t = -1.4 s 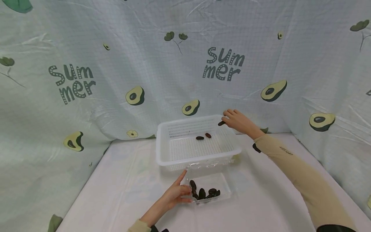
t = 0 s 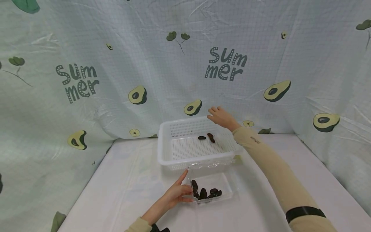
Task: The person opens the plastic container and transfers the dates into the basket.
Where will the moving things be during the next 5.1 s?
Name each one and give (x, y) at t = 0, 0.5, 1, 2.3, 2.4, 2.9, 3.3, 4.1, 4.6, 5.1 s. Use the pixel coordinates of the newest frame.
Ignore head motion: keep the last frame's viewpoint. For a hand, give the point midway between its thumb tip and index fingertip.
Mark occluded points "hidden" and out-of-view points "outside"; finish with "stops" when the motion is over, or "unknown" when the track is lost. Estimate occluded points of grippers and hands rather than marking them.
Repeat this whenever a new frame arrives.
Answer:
right hand: (209, 117) (211, 118) (219, 125) (241, 160) (239, 162) (232, 170) (233, 174) (214, 185) (210, 189) (213, 187)

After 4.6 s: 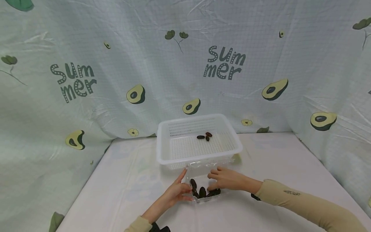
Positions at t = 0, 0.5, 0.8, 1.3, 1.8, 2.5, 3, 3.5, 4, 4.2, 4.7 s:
dark reddish date: (213, 191) (214, 189) (215, 188) (218, 182) (223, 182) (232, 167) (232, 142) (220, 130) (212, 124) stops
left hand: (186, 178) (186, 178) (185, 178) (189, 178) (196, 184) stops
right hand: (209, 189) (212, 186) (213, 186) (216, 183) (222, 184) (229, 169) (230, 144) (218, 132) (210, 125) stops

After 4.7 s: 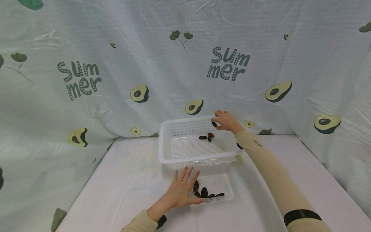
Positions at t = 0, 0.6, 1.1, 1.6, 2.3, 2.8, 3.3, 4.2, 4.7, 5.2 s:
dark reddish date: (214, 124) (215, 140) stops
right hand: (212, 125) (213, 124) (215, 123) (222, 128) (230, 142) (232, 163) (219, 186) (206, 188) stops

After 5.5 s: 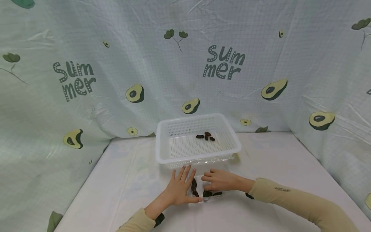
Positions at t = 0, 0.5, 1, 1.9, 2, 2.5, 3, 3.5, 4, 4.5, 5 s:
long dark date: (206, 193) (215, 187) (230, 181) (249, 143) (247, 139) (227, 122) (207, 120) (203, 124) (200, 127) (200, 140) (200, 140)
right hand: (206, 190) (217, 184) (233, 179) (250, 142) (248, 137) (228, 122) (208, 119) (203, 123) (199, 125) stops

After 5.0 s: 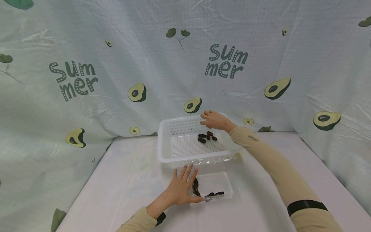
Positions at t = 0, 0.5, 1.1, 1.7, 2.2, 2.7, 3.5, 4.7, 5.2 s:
dark date: (195, 188) (195, 188) (195, 188) (195, 188) (195, 188) (195, 188) (196, 188) (197, 188) (204, 187)
right hand: (202, 125) (205, 129) (213, 135) (237, 150) (221, 177) (206, 186) (195, 191) (196, 188) (203, 187)

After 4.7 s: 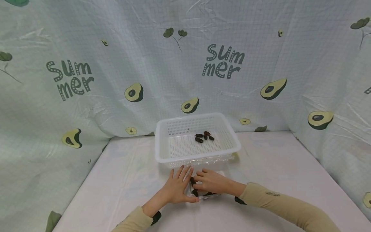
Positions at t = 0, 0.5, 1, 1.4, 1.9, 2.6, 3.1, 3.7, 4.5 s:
dark date: (194, 187) (202, 186) (214, 183) (229, 177) (244, 152) (225, 125) (211, 122) (216, 122) (209, 139)
right hand: (194, 188) (201, 187) (211, 183) (228, 177) (243, 154) (223, 127) (211, 124) (215, 122) (218, 122)

